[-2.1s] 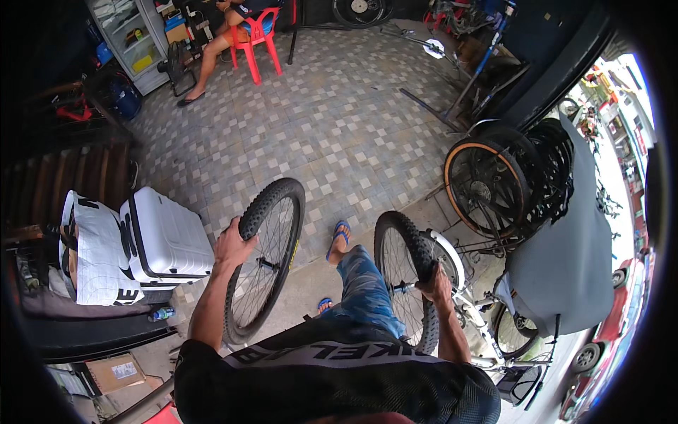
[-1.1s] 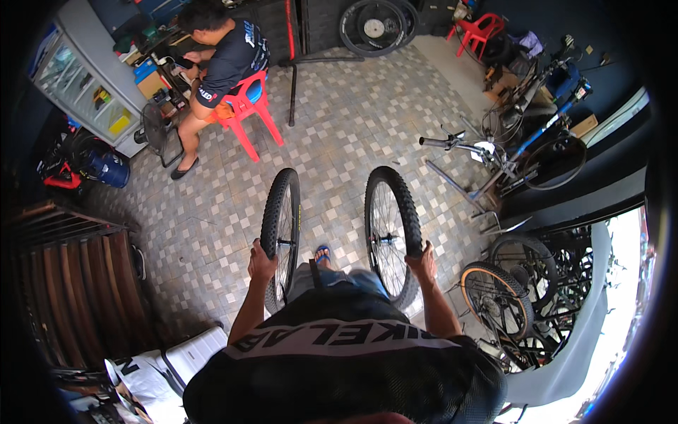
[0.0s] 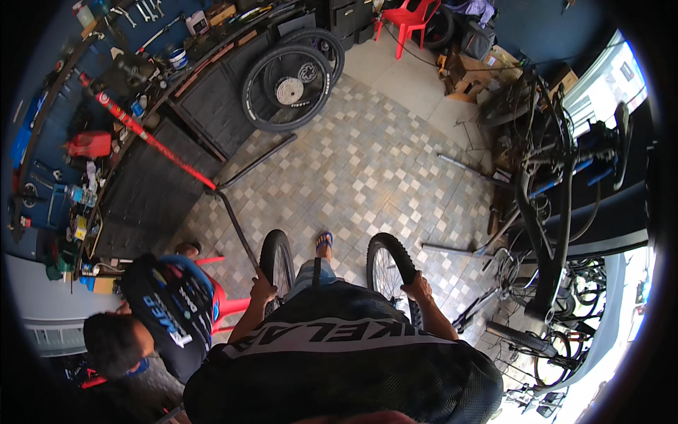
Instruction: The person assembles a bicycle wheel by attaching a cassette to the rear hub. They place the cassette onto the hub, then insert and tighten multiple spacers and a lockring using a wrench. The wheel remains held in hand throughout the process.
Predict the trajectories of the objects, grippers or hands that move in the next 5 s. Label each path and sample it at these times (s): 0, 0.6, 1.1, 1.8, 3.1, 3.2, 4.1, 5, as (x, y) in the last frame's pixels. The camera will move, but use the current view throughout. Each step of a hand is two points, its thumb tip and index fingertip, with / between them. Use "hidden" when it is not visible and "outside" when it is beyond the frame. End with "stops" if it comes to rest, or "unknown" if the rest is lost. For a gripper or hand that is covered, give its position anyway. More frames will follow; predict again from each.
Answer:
knobby bicycle wheel with yellow tire lettering: (278, 270) (315, 144) (345, 86) (346, 65) (332, 56) stops
rear bicycle wheel with Continental tire: (392, 278) (416, 201) (434, 122) (426, 13) outside outside outside outside
left hand: (276, 289)/(253, 266) (311, 140)/(305, 115) (345, 61)/(338, 43) (348, 39)/(337, 30) outside outside outside outside
right hand: (399, 288)/(417, 275) (420, 215)/(436, 211) (441, 127)/(455, 121) (440, 16)/(445, 11) outside outside outside/(395, 5) (383, 2)/(386, 8)

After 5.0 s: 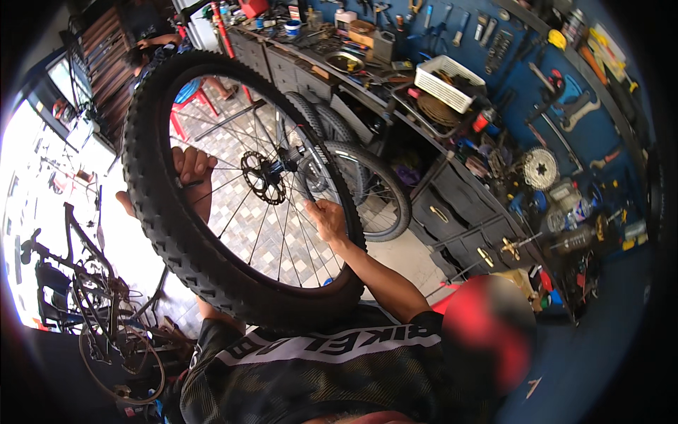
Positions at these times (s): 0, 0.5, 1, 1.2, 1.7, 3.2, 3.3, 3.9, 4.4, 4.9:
rear bicycle wheel with Continental tire: (260, 180) (200, 150) (182, 82) (176, 55) (183, 18) (205, 3) stops
left hand: (117, 197)/(175, 172) (123, 116)/(161, 117) (140, 63)/(160, 69) (133, 44)/(149, 49) (157, 10)/(164, 17) outside/(181, 3) outside/(183, 4) outside/(180, 3) stops
right hand: (304, 203)/(314, 219) (314, 183)/(319, 176) (312, 167)/(315, 162) (277, 128)/(280, 124) (264, 99)/(271, 97) (282, 21)/(284, 13) (265, 14)/(264, 8) (234, 22)/(233, 16) (237, 20)/(237, 20) (254, 19)/(237, 27)

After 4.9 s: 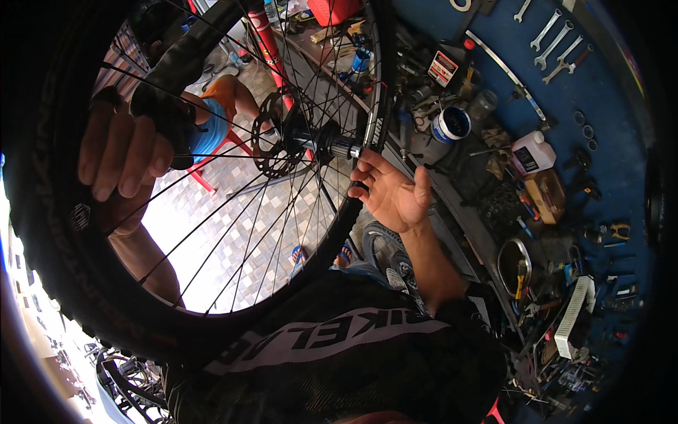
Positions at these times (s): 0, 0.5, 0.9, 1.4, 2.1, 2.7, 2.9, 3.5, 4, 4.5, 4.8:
rear bicycle wheel with Continental tire: (265, 138) (257, 146) (248, 148) (242, 152) (241, 152) (239, 152) (241, 151) (249, 142) (249, 141) (247, 145) (253, 144)
left hand: (65, 136)/(85, 183) (77, 154)/(86, 174) (89, 173)/(90, 171) (94, 183)/(89, 170) (103, 190)/(90, 167) (114, 199)/(93, 169) (112, 201)/(90, 169) (79, 161)/(88, 165) (74, 154)/(88, 160) (68, 166)/(88, 165) (66, 145)/(89, 172)
right hand: (427, 168)/(359, 154) (410, 205)/(362, 172) (380, 172)/(347, 166) (385, 154)/(349, 154) (373, 155)/(357, 152) (373, 145)/(350, 144) (373, 156)/(353, 152) (371, 196)/(350, 162) (388, 197)/(341, 163) (389, 191)/(351, 152) (354, 183)/(344, 133)

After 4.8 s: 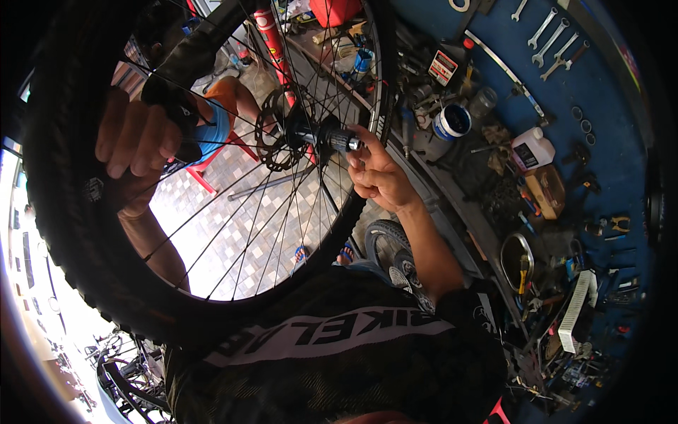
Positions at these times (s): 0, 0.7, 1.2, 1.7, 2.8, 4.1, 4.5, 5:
rear bicycle wheel with Continental tire: (267, 132) (297, 130) (291, 129) (320, 155) outside (503, 420) (507, 412) (461, 400)
left hand: (77, 127)/(99, 157) (87, 120)/(93, 152) (105, 187)/(99, 162) (95, 213)/(96, 186) unknown
right hand: (360, 178)/(349, 129) (363, 192)/(354, 141) (437, 172)/(441, 151) (454, 193)/(460, 179) (397, 410)/(401, 397) outside outside outside/(497, 420)

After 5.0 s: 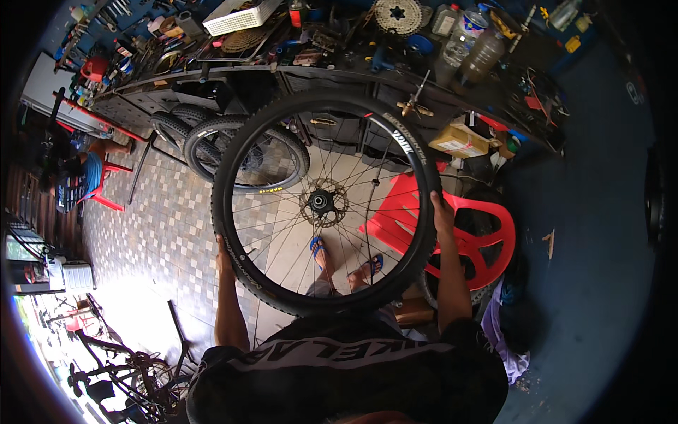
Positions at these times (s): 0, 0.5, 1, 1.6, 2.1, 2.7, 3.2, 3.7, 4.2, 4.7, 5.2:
rear bicycle wheel with Continental tire: (323, 201) (321, 198) (317, 209) (320, 217) (324, 210) (324, 198) stops
silver cassette: (397, 14) (397, 14) (397, 14) (396, 16) (412, 7) (406, 59) (395, 159) (407, 166) (414, 164) (401, 162) (394, 162)
dark rear derailleur: hidden hidden hidden hidden hidden (340, 41) (340, 41) (371, 27) (327, 22) (262, 57) (255, 52)
left hand: (218, 233)/(230, 237) (220, 204)/(228, 222) (223, 216)/(229, 232) (239, 253)/(218, 255) (238, 248)/(221, 247) (280, 167)/(271, 156) (338, 56)/(319, 46) (372, 30)/(365, 26) (335, 31)/(329, 21) (267, 63)/(263, 53) (266, 55)/(256, 57)
right hand: (434, 192)/(434, 198) (413, 185)/(417, 198) (413, 125)/(422, 116) (414, 16)/(422, 20) (420, 9)/(426, 8) (442, 68)/(446, 67) (425, 167)/(426, 164) (434, 176)/(436, 177) (440, 174)/(442, 175) (430, 171)/(432, 168) (422, 170)/(426, 170)

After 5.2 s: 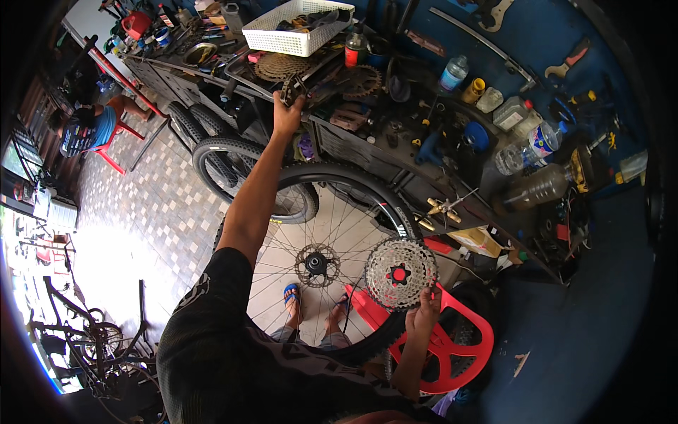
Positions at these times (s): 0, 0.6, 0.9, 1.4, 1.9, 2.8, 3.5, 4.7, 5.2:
silver cassette: (400, 273) (396, 269) (397, 269) (398, 267) (355, 245) (319, 264) stops
dark rear derailleur: (292, 89) (303, 83) (306, 86) (304, 93) hidden hidden hidden hidden hidden
left hand: (304, 96)/(293, 92) (314, 90)/(295, 85) (319, 92)/(302, 91) (308, 128)/(293, 125) (289, 242)/(294, 239) (287, 253)/(292, 243) (285, 253)/(292, 243) (317, 236)/(323, 233) (318, 234)/(323, 230)
right hand: (426, 287)/(429, 286) (423, 283)/(425, 281) (424, 283)/(427, 280) (427, 281)/(431, 275) (389, 255)/(389, 249) (342, 274)/(352, 265) (341, 280)/(351, 271) (332, 293)/(329, 304) (332, 292)/(330, 303)

